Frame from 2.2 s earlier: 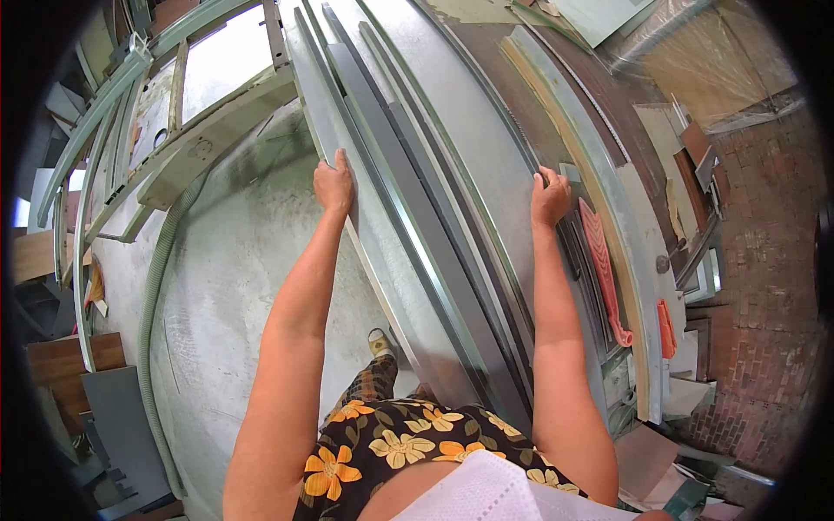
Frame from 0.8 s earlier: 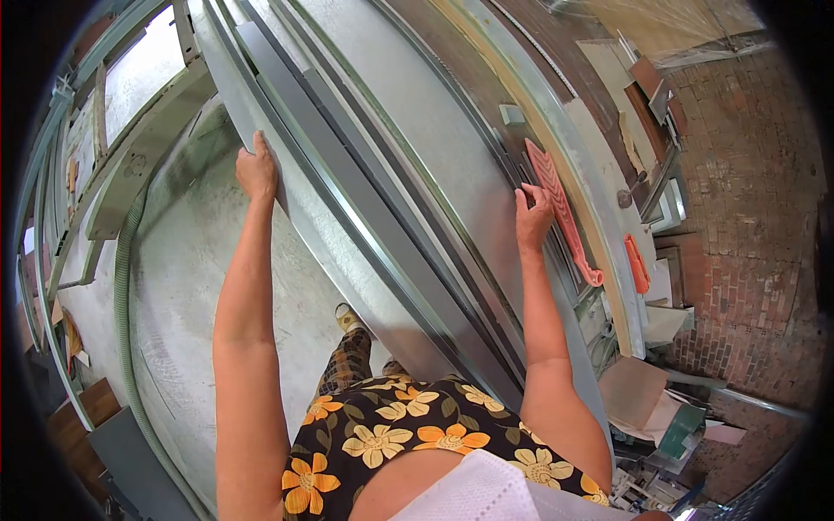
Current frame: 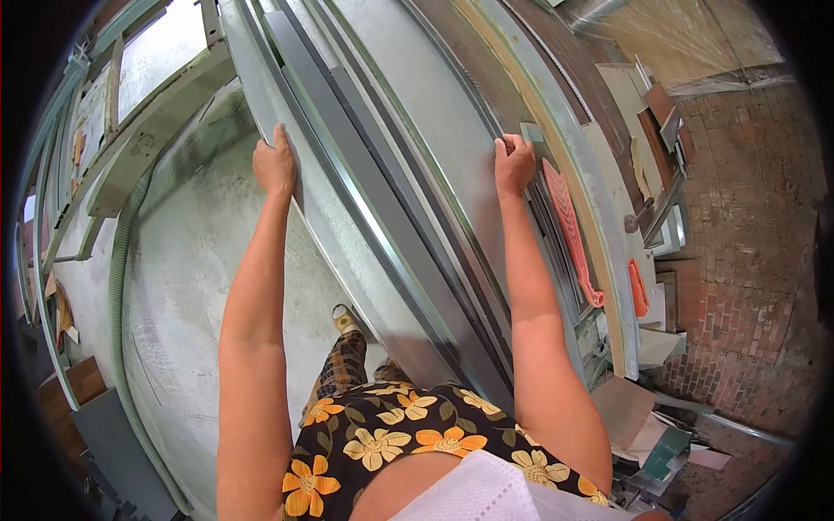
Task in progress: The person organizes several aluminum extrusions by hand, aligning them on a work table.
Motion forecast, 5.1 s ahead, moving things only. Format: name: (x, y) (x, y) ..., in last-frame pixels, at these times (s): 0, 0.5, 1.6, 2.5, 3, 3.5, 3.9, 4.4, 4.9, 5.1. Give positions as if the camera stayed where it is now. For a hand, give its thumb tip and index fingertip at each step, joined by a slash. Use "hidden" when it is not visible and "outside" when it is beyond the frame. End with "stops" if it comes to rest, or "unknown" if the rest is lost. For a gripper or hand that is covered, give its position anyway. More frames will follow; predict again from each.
thin dark gray strip: (446, 60) (444, 52) (417, 10) outside outside outside outside (435, 85) (319, 217) (221, 255)
long aluminum sliding saw table: (417, 234) (412, 220) (400, 137) stops
left hand: (281, 125)/(272, 144) (281, 124)/(272, 144) (412, 18)/(428, 5) (396, 2)/outside (386, 4)/outside outside outside/(383, 1) (440, 94)/(459, 91) (332, 257)/(333, 183) (235, 281)/(233, 214)
right hand: (500, 141)/(506, 138) (493, 129)/(499, 125) (493, 128)/(500, 124) (409, 36)/(427, 21) (423, 27)/(425, 20) (397, 43)/(393, 48) (421, 181)/(415, 189) (467, 377)/(466, 372) (455, 430)/(453, 420) (435, 431)/(431, 419)

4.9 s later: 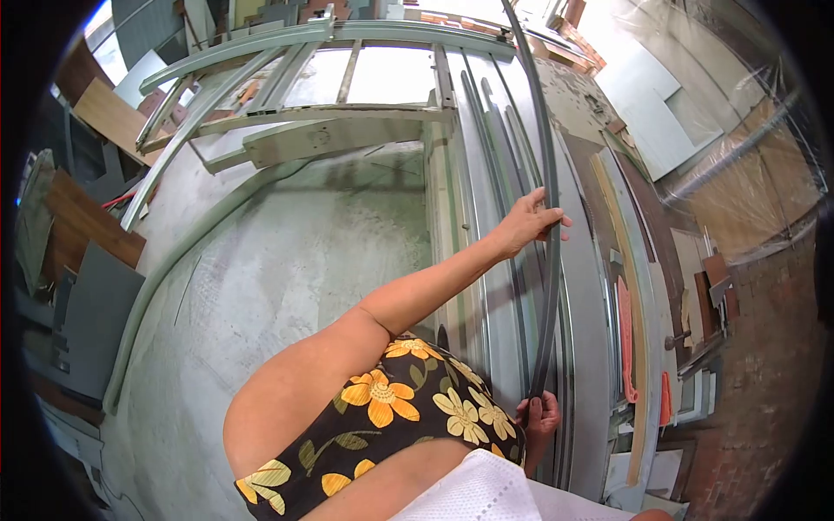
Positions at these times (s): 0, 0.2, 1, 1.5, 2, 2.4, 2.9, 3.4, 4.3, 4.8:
thin dark gray strip: (553, 202) (512, 188) (410, 173) (455, 234) (491, 270) (504, 281) (494, 284) (486, 269) (496, 288) (492, 281)
long thin gray strip: (534, 195) (534, 195) (534, 195) (534, 195) (534, 195) (534, 195) (534, 195) (534, 195) (534, 195) (553, 313)
left hand: (560, 210)/(557, 197) (521, 197)/(518, 182) (410, 176)/(410, 171) (450, 236)/(459, 226) (500, 286)/(502, 277) (521, 318)/(517, 305) (517, 347)/(510, 348) (506, 315)/(495, 317) (512, 310)/(497, 316) (511, 310)/(494, 316)
right hand: (535, 398)/(533, 396) (523, 390)/(520, 384) (435, 349)/(430, 354) (427, 412)/(439, 413) (488, 446)/(495, 447) (518, 457)/(527, 454) (517, 471)/(528, 465) (509, 486)/(522, 482) (537, 448)/(547, 445) (562, 427)/(569, 425)

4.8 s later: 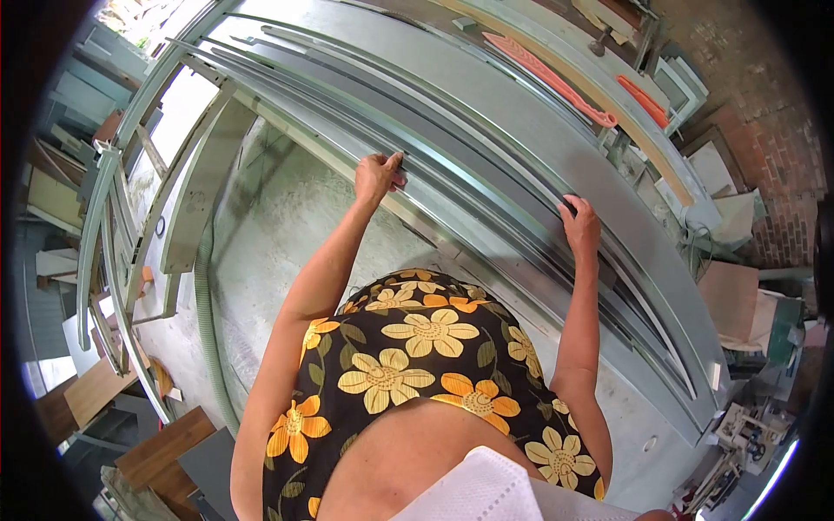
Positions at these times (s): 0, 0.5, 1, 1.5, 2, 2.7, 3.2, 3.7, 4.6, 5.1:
thin dark gray strip: (382, 146) (369, 148) (356, 139) (466, 216) stops
long thin gray strip: (467, 116) (466, 102) (478, 82) (514, 125) (528, 129) (552, 163) (572, 212) (579, 220) (611, 212) (596, 168)
left hand: (401, 153)/(396, 171) (392, 156)/(387, 174) (387, 156)/(383, 173) (376, 177)/(380, 184) (371, 305)/(373, 309) (450, 301)/(451, 296) (433, 371)/(427, 365) (454, 421)/(445, 419) (482, 457)/(467, 455) (599, 368)/(588, 349)
right hand: (561, 205)/(568, 197) (578, 202)/(587, 193) (586, 197)/(590, 187) (627, 253)/(633, 244) (627, 248)/(632, 238) (643, 286)/(652, 272) (671, 332)/(678, 320) (671, 334)/(677, 324) (690, 325)/(694, 318) (690, 296)/(693, 288)

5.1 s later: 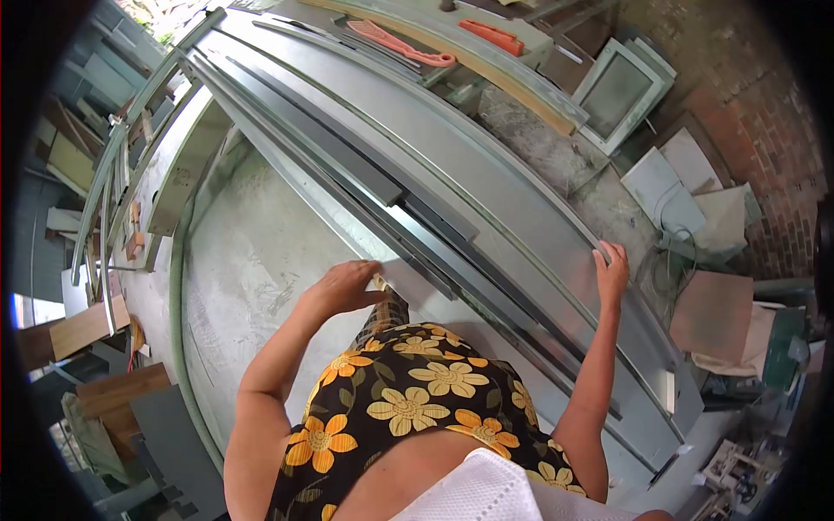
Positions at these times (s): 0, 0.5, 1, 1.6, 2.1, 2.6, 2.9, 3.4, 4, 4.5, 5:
long thin gray strip: (459, 115) (446, 104) (446, 103) (446, 103) (444, 106) (439, 102) (435, 101) (410, 122) stops
long aluminum sliding saw table: (407, 167) (407, 167) (407, 167) (407, 167) (407, 167) (407, 167) (389, 152) (393, 151) (388, 145) (388, 146) (398, 153)
left hand: (388, 297)/(379, 273) (447, 267)/(444, 238) (460, 258)/(456, 232) (463, 245)/(462, 228) (455, 234)/(454, 220) (342, 195)/(315, 182) (318, 186)/(305, 194) (305, 179)/(320, 205) (308, 181)/(324, 201) (318, 191)/(335, 213) (332, 205)/(350, 228)
right hand: (598, 252)/(603, 243) (593, 246)/(599, 237) (586, 241)/(592, 231) (579, 235)/(586, 225) (585, 243)/(591, 230) (584, 242)/(590, 231) (582, 242)/(590, 227) (422, 314)/(417, 284) (384, 294)/(363, 284) (405, 312)/(383, 304) (428, 335)/(412, 323)

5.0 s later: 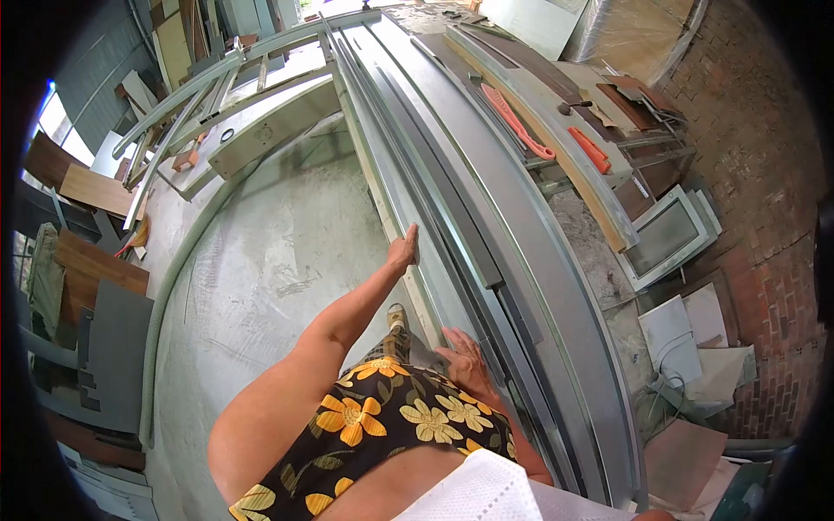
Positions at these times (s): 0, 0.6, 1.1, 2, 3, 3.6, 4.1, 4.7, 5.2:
long aluminum sliding saw table: (478, 212) (484, 229) (493, 250) (517, 322) (531, 376) (530, 358) (500, 285) (500, 278) (506, 287)
left hand: (413, 224)/(414, 252) (426, 250)/(424, 276) (437, 278)/(435, 304) (436, 293)/(434, 305) (425, 259)/(423, 274) (427, 267)/(427, 281) (427, 267)/(427, 280) (429, 278)/(428, 293) (436, 298)/(433, 313)
right hand: (451, 364)/(443, 348) (466, 375)/(458, 363) (467, 382)/(461, 371) (534, 513)/(541, 510) outside outside outside outside outside

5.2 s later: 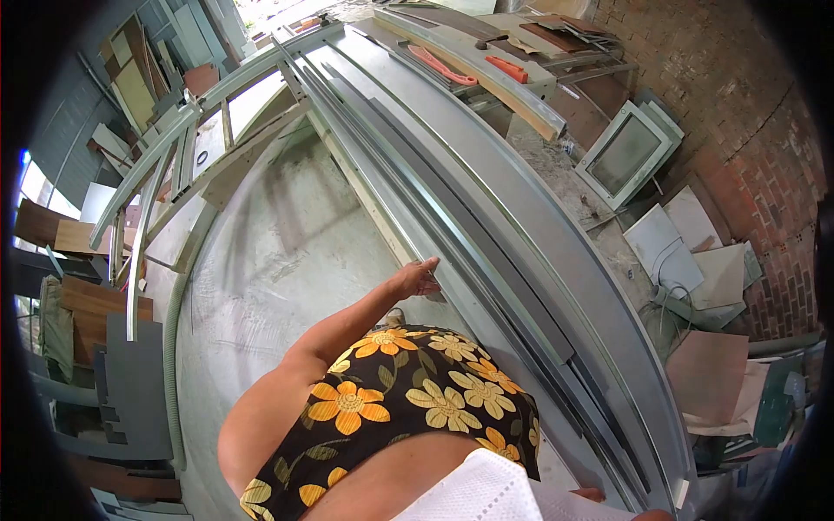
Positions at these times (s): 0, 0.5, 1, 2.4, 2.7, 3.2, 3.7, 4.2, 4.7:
long aluminum sliding saw table: (495, 232) (500, 231) (501, 234) (501, 241) (501, 247) (506, 250) (505, 251) (508, 247) (497, 225)
left hand: (435, 258)/(436, 274) (401, 217)/(405, 239) (409, 219)/(411, 236) (445, 278)/(438, 292) (451, 291)/(443, 305) (420, 260)/(425, 280) (424, 258)/(427, 271) (425, 259)/(429, 269) (440, 275)/(440, 286)
right hand: (603, 468)/(593, 478) (603, 467)/(593, 477) (607, 467)/(597, 477) (617, 460)/(608, 471) (615, 464)/(607, 475) (613, 473)/(604, 484) (614, 484)/(606, 494) outside (632, 318)/(644, 305)

